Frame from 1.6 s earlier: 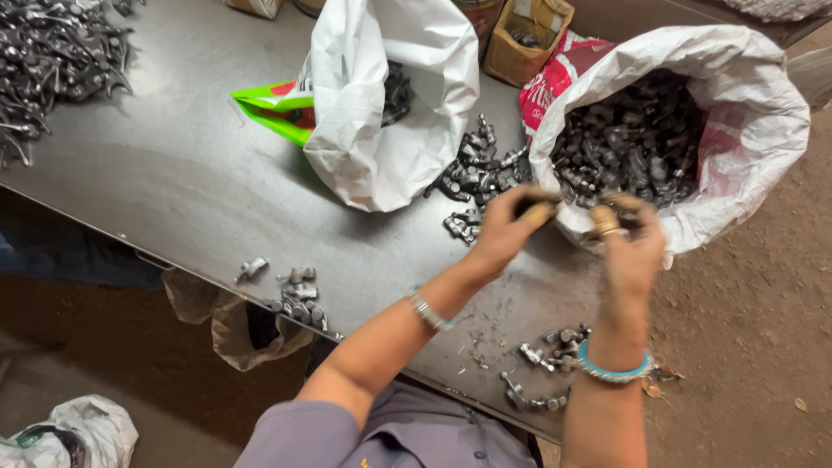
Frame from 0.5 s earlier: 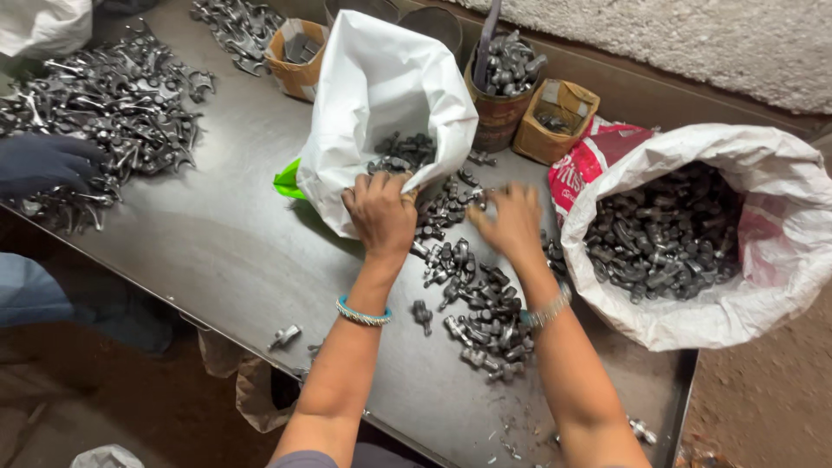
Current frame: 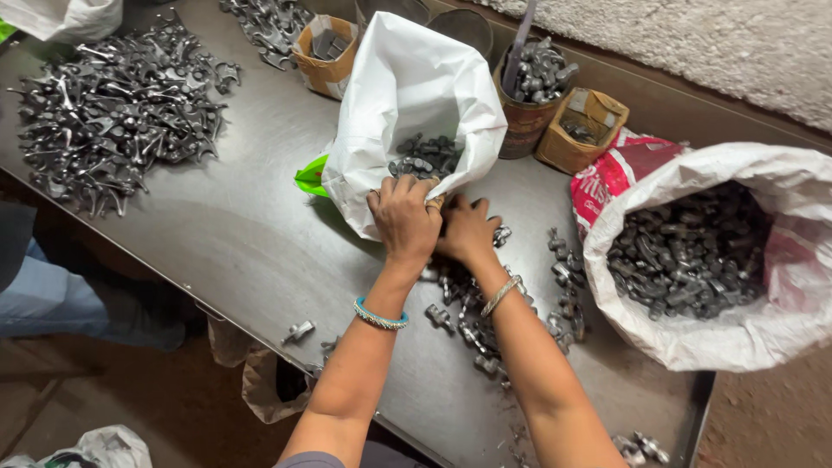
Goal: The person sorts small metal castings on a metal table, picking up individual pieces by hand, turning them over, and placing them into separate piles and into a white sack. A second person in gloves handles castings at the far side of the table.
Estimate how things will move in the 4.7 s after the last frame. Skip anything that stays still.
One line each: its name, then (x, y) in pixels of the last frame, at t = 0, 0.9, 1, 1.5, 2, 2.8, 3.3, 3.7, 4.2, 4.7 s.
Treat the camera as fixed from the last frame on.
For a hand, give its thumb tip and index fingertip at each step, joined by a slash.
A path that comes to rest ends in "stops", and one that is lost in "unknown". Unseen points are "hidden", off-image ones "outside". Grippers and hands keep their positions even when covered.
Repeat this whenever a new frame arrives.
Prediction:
white sack with green corner: (410, 124) (426, 193) stops
heap of small metal castings: (474, 292) (490, 320) stops
small metal casting: hidden (511, 408) (509, 413) (517, 406) (521, 414) (481, 381) (497, 392) (501, 395) hidden hidden
small metal casting: hidden hidden hidden hidden hidden (550, 344) (563, 377) (559, 412) (519, 420) hidden
left hand: (429, 199)/(435, 181) (435, 356)/(415, 295) (438, 355)/(420, 297) (490, 375)/(483, 340) (506, 396)/(510, 385) (492, 399)/(486, 384) (508, 416)/(501, 381) (521, 399)/(514, 379) (497, 375)/(521, 394) (497, 376)/(508, 386)
right hand: (426, 241)/(434, 214) (512, 424)/(525, 401) (511, 429)/(525, 410) (530, 425)/(534, 406) (539, 418)/(528, 406) (528, 350)/(555, 338) (581, 385)/(577, 366) (576, 420)/(571, 400) (534, 439)/(537, 416) (534, 402)/(559, 381)

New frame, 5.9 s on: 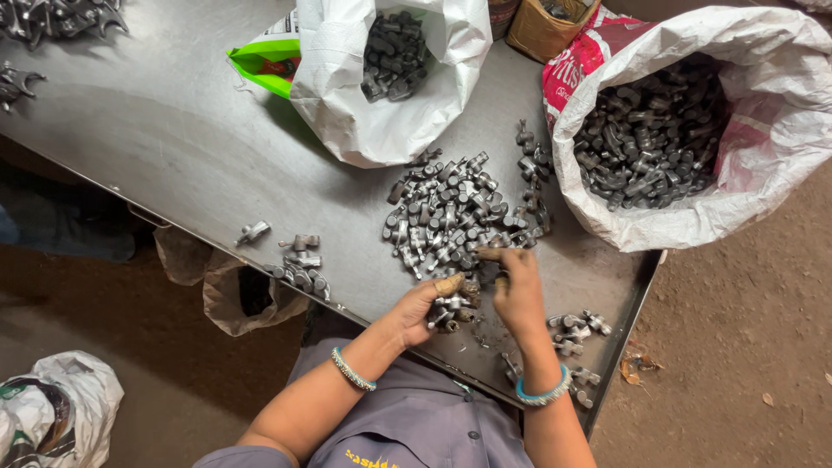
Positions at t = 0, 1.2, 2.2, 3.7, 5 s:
handful of metal castings: (449, 309) (451, 309) (432, 284) (629, 144) hidden
left hand: (458, 276)/(470, 283) (453, 283)/(476, 281) (425, 258)/(447, 257) (606, 125)/(614, 114) (402, 175)/(399, 164)
right hand: (500, 278)/(494, 252) (535, 304)/(523, 287) (501, 303)/(503, 290) (525, 245)/(533, 224) (501, 263)/(498, 237)

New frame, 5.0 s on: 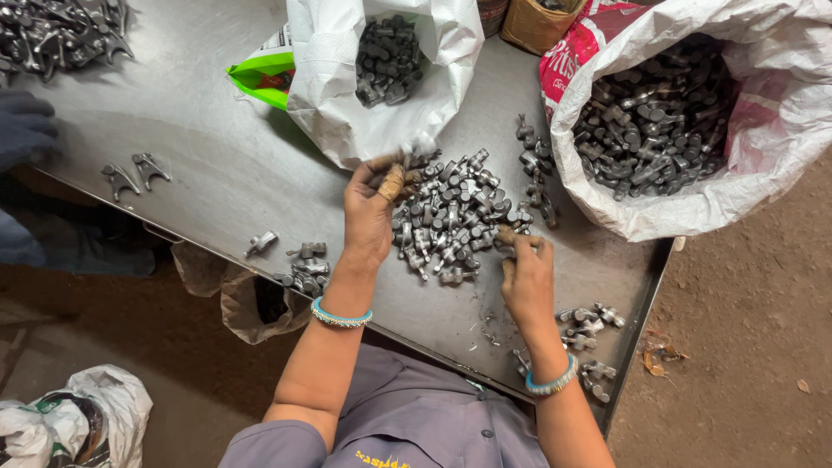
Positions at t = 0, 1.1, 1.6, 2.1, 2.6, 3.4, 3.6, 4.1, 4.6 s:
small metal casting: hidden (510, 300) (499, 302) (432, 231) hidden hidden hidden hidden hidden
small metal casting: hidden hidden hidden hidden (493, 296) (459, 268) (408, 249) hidden hidden
small metal casting: hidden hidden hidden hidden hidden hidden (489, 281) (499, 288) (502, 299)
left hand: (404, 178)/(402, 168) (492, 328)/(491, 283) (480, 292)/(481, 281) (448, 223)/(441, 217) (481, 283)/(486, 258) (446, 253)/(449, 247) (409, 222)/(417, 221) (417, 273)/(385, 236) (454, 281)/(413, 252)
right hand: (510, 260)/(506, 234) (530, 310)/(530, 286) (521, 303)/(517, 297) (514, 310)/(524, 285) (504, 313)/(513, 296) (486, 299)/(506, 283) (463, 297)/(501, 273) (504, 304)/(515, 288) (518, 298)/(505, 291)

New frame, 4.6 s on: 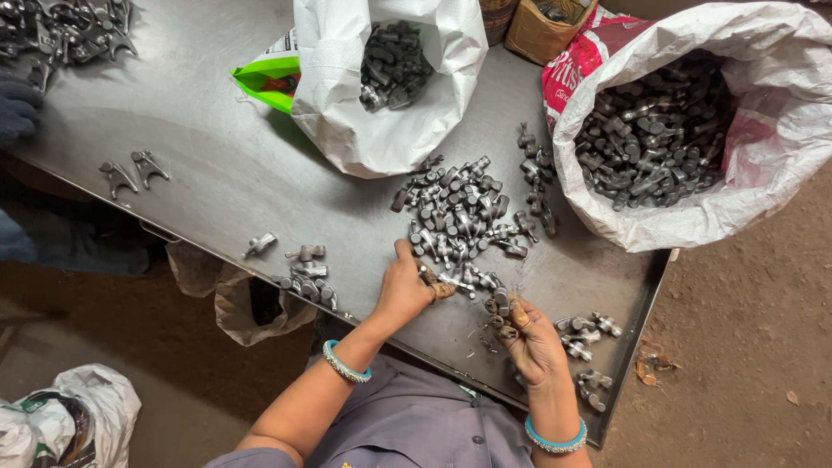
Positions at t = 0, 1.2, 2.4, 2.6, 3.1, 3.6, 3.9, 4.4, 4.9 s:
handful of metal castings: hidden (446, 298) (435, 290) (440, 294) (450, 302) (424, 284) (436, 286) (524, 228) hidden
small metal casting: hidden hidden (514, 288) (520, 296) (455, 294) hidden hidden hidden hidden
small metal casting: hidden hidden hidden hidden hidden (486, 295) (504, 303) (541, 272) hidden
left hand: (453, 287)/(413, 257) (463, 298)/(460, 284) (432, 261)/(449, 269) (441, 266)/(455, 269) (445, 262)/(471, 276) (419, 246)/(434, 254) (430, 254)/(451, 258) (516, 192)/(538, 206) (525, 165)/(528, 121)
right hand: (516, 305)/(503, 298) (516, 309)/(519, 293) (527, 293)/(524, 279) (535, 298)/(523, 286) (494, 297)/(489, 279) (484, 302)/(493, 285) (521, 301)/(504, 290) (561, 268)/(545, 271) (543, 247)/(549, 221)

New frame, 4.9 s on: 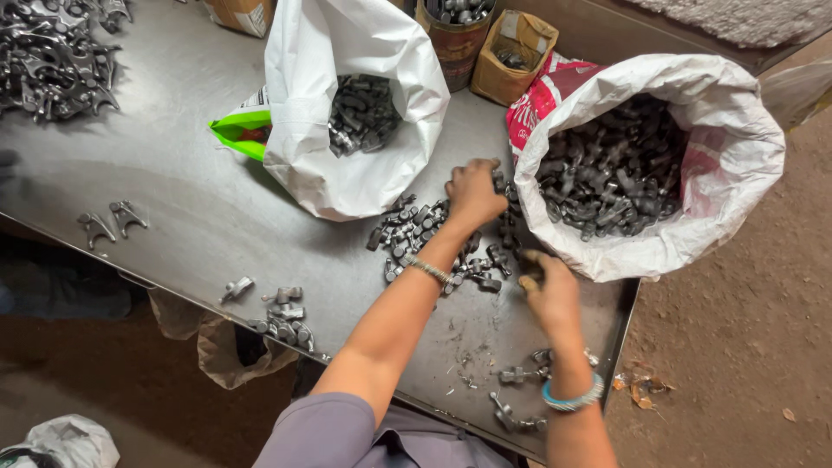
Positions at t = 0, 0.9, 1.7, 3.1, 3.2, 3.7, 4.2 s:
small metal casting: hidden (497, 333) (477, 341) (368, 150) stops
small metal casting: hidden hidden hidden (466, 336) (469, 338) (468, 342) (434, 313)
left hand: (498, 199)/(498, 157) (494, 294)/(495, 272) (445, 337)/(444, 317) (443, 227)/(438, 205) (464, 295)/(467, 278) (456, 325)/(458, 317) (418, 292)/(431, 292)
right hand: (521, 276)/(525, 251) (495, 350)/(512, 336) (491, 347)/(482, 329) (467, 350)/(482, 336) (475, 352)/(485, 338) (487, 343)/(473, 335) (483, 323)/(506, 309)

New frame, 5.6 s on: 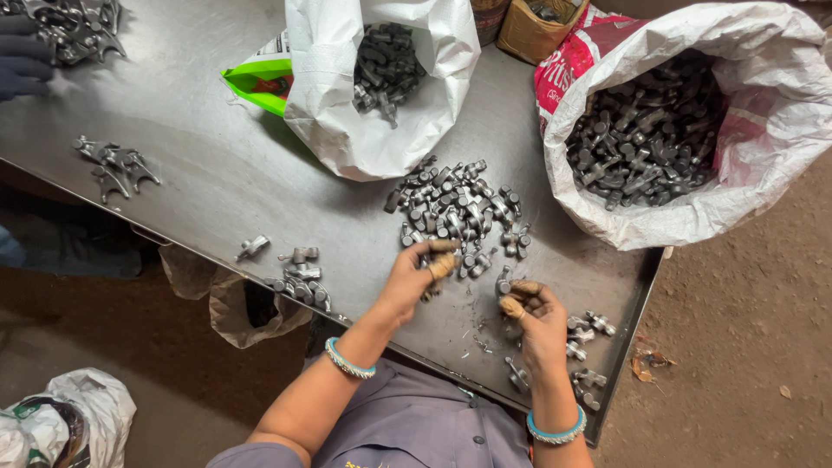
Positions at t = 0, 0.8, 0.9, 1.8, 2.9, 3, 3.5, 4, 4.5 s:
handful of metal castings: (430, 269) (426, 268) (406, 248) (438, 281) (444, 303) (445, 303) (429, 303) (417, 322) (649, 133)
small metal casting: hidden hidden (477, 266) (507, 304) hidden hidden hidden hidden hidden
small metal casting: hidden hidden hidden hidden hidden hidden (472, 275) (508, 292) (510, 298)
left hand: (451, 259)/(456, 247) (448, 260)/(446, 250) (431, 252)/(420, 231) (459, 278)/(456, 275) (451, 274)/(464, 281) (451, 275)/(467, 282) (436, 282)/(447, 275) (448, 316)/(458, 303) (653, 100)/(632, 99)
right hand: (506, 298)/(514, 282) (471, 282)/(488, 253) (462, 284)/(483, 257) (523, 311)/(511, 296) (534, 284)/(518, 272) (528, 284)/(515, 271) (476, 268)/(472, 253) (502, 310)/(530, 287) (512, 309)/(527, 294)

